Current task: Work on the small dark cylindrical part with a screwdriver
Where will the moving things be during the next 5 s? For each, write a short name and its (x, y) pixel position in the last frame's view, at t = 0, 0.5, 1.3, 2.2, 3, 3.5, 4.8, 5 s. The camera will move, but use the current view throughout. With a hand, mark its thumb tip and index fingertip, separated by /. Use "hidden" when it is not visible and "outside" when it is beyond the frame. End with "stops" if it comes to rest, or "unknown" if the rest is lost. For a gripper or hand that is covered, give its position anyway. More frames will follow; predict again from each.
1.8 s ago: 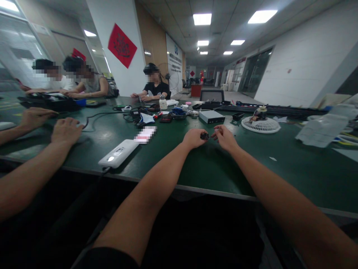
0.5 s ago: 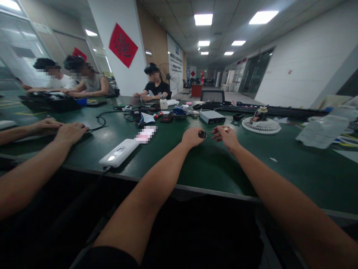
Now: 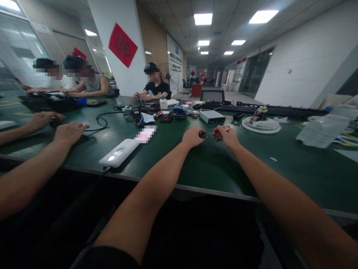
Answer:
left hand: (204, 139)/(204, 133) (204, 140)/(204, 133) (204, 140)/(204, 134) (204, 140)/(204, 134) (203, 139)/(204, 134) (203, 139)/(204, 134) (208, 143)/(210, 138) (208, 144)/(211, 138)
right hand: (215, 124)/(214, 131) (215, 124)/(214, 131) (215, 125)/(214, 132) (214, 125)/(214, 132) (215, 125)/(214, 130) (211, 144)/(210, 139) (211, 138)/(217, 132) (210, 139)/(218, 132)

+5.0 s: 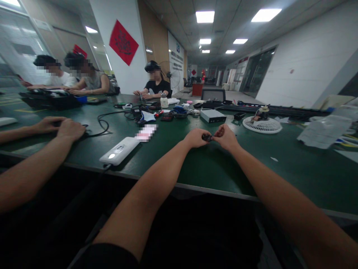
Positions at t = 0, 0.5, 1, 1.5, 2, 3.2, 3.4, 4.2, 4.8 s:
right hand: (211, 139)/(219, 132) (215, 128)/(216, 129) (217, 123)/(216, 131) (218, 123)/(216, 131) (218, 122)/(216, 131) (218, 124)/(218, 132) (216, 129)/(214, 130) (213, 143)/(214, 138) (212, 137)/(216, 134)

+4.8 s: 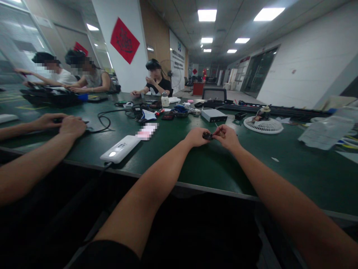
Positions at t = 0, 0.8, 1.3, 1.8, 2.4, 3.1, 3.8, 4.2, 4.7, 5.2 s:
right hand: (213, 137)/(217, 133) (211, 136)/(216, 133) (211, 137)/(216, 133) (210, 140)/(216, 137) (216, 126)/(214, 130) stops

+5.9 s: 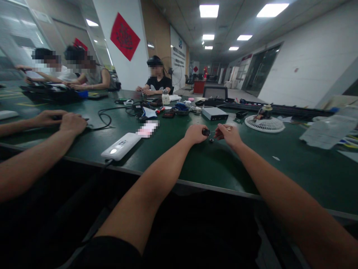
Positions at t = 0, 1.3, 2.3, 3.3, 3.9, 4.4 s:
tiny dark metal insert: (211, 140) (212, 133) hidden hidden hidden hidden
right hand: (216, 123)/(217, 131) (213, 134)/(220, 128) (216, 126)/(217, 128) (223, 119)/(219, 129) stops

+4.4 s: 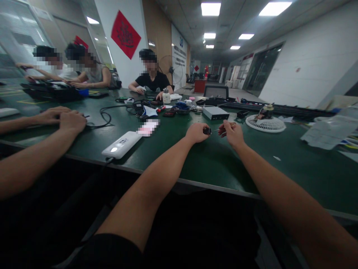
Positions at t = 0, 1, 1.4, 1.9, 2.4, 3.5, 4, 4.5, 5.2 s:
left hand: (209, 136)/(209, 130) (208, 136)/(209, 131) (208, 136)/(209, 131) (207, 136)/(209, 131) (207, 135)/(209, 130) (207, 135)/(208, 130) (207, 137)/(208, 131) (203, 132)/(209, 129) (206, 135)/(208, 130)
right hand: (223, 118)/(220, 128) (221, 119)/(219, 128) (221, 119)/(219, 128) (219, 120)/(218, 129) (222, 119)/(219, 128) (220, 121)/(218, 129) (217, 123)/(216, 130) (216, 125)/(216, 129) (217, 135)/(219, 133)

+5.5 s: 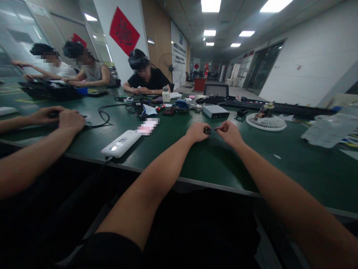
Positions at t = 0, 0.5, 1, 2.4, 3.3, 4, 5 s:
right hand: (217, 130)/(222, 128) (213, 133)/(221, 128) (214, 134)/(219, 131) (227, 115)/(219, 126) (225, 115)/(220, 127) (223, 116)/(220, 127) (222, 118)/(219, 127)

